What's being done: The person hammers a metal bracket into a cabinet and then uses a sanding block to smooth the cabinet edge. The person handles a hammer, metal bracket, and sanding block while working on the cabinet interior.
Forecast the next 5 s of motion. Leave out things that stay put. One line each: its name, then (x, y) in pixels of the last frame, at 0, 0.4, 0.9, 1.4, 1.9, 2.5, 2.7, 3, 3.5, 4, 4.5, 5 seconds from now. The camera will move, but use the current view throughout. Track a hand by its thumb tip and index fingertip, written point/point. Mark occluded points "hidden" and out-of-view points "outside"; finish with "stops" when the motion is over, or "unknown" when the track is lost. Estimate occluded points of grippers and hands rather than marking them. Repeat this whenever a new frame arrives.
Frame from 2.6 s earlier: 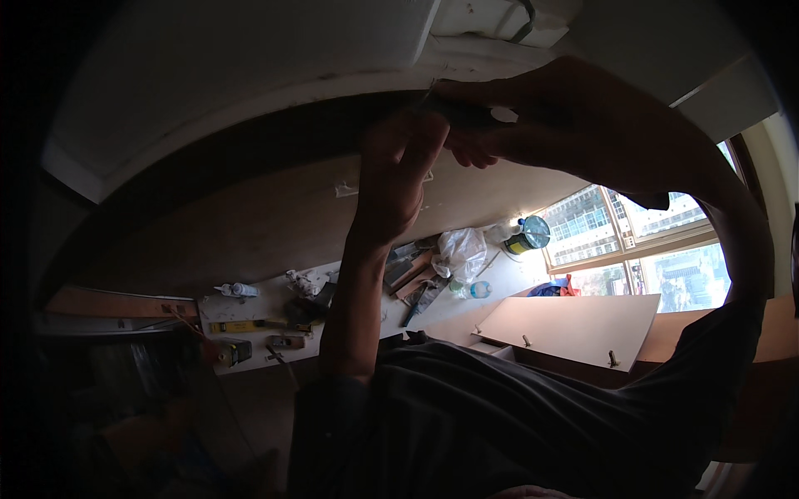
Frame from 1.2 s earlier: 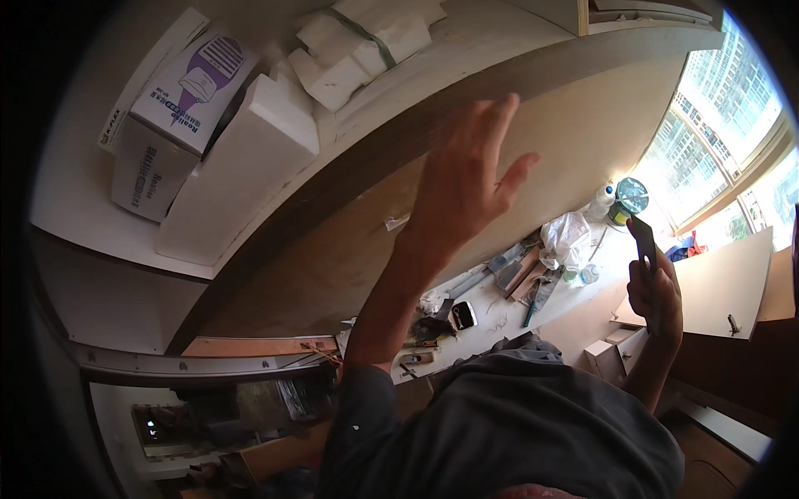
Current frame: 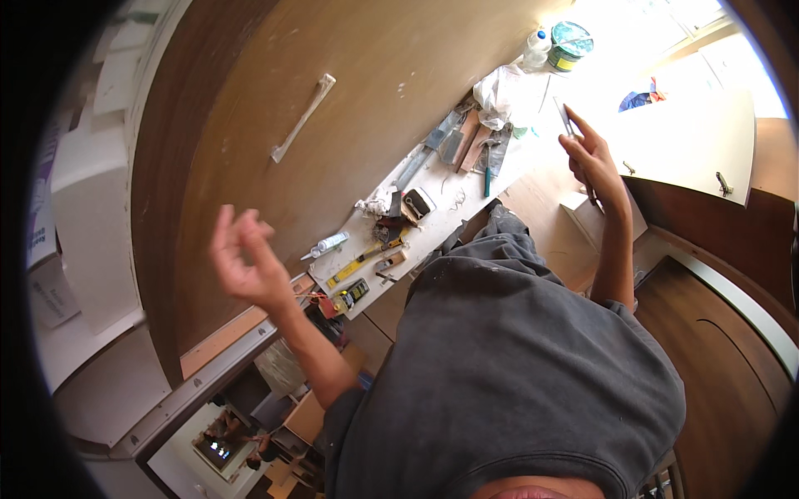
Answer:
flat metal plane blade: (568, 127) (396, 222) (397, 254) (485, 186) (483, 172) (489, 166) stops
dark sandpaper sheet: (390, 230) (390, 230) (390, 230) (390, 230) (390, 230) (390, 230) (390, 230) (395, 230) (392, 231) (381, 230) (359, 250) (324, 265)
left hand: (257, 215)/(241, 203) (409, 235)/(414, 219) (411, 258)/(416, 250) (418, 292)/(415, 292) (425, 270)/(420, 272) (417, 267)/(412, 269) (397, 247)/(393, 247) (407, 238)/(394, 234) (398, 239)/(396, 242) (378, 239)/(377, 241) (357, 254)/(352, 253) (333, 257)/(331, 246)
right hand: (559, 139)/(564, 113) (431, 238)/(409, 202) (419, 277)/(417, 242) (487, 201)/(493, 185) (500, 181)/(493, 168) (501, 181)/(496, 163) (504, 202)/(503, 186) (525, 237)/(528, 223) (525, 250)/(531, 239) (514, 247)/(518, 239) (397, 232)/(391, 220) (373, 274)/(346, 261)

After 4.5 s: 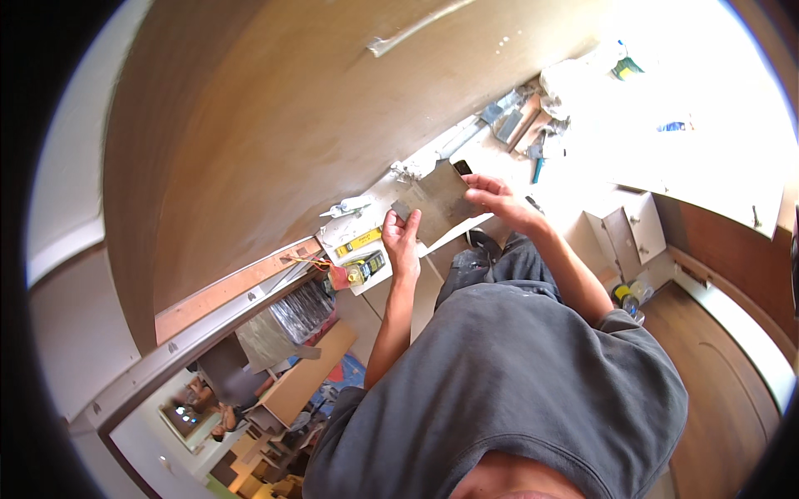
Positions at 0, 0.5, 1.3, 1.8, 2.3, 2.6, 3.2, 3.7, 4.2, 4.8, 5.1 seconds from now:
dark sandpaper sheet: (437, 201) (427, 196) (480, 177) (470, 211) (476, 211) (477, 214) (485, 214) (498, 221) (530, 212) (576, 118) hidden
left hand: (415, 211)/(408, 209) (410, 201)/(404, 188) (457, 210)/(402, 182) (451, 215)/(434, 201) (461, 213)/(437, 199) (461, 214)/(438, 201) (468, 214)/(446, 202) (472, 210)/(467, 203) (487, 187)/(489, 206) (516, 125)/(514, 125) outside
right hand: (475, 191)/(465, 179) (462, 231)/(435, 207) (503, 146)/(484, 136) (492, 164)/(476, 161) (492, 154)/(477, 157) (489, 158)/(481, 164) (485, 162)/(492, 175) (495, 172)/(500, 182) (494, 167)/(488, 170) (576, 97)/(540, 93) unknown

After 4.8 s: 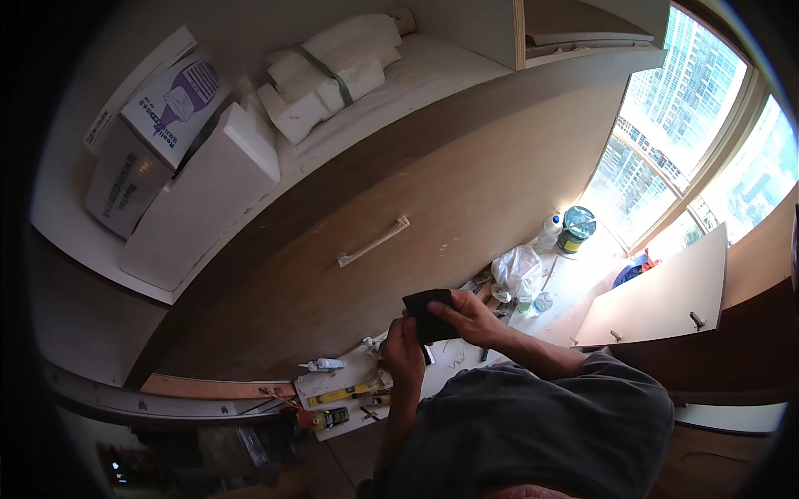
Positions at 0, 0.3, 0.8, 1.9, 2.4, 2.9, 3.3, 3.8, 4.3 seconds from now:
dark sandpaper sheet: (431, 316) (508, 103) (513, 93) (391, 147) (482, 95) (496, 93) (487, 97) (430, 117) (319, 187)
left hand: (409, 320)/(413, 320) (306, 258)/(292, 240) (283, 226)/(261, 201) (297, 234)/(263, 207) (296, 233)/(261, 206) (296, 233)/(260, 206) (297, 233)/(263, 206) (299, 234)/(262, 208) (299, 235)/(249, 214)
right hand: (431, 303)/(416, 302) (524, 131)/(513, 99) (504, 102)/(484, 74) (407, 150)/(364, 132) (450, 122)/(417, 99) (500, 110)/(472, 85) (497, 106)/(468, 78) (438, 131)/(419, 103) (366, 180)/(337, 155)

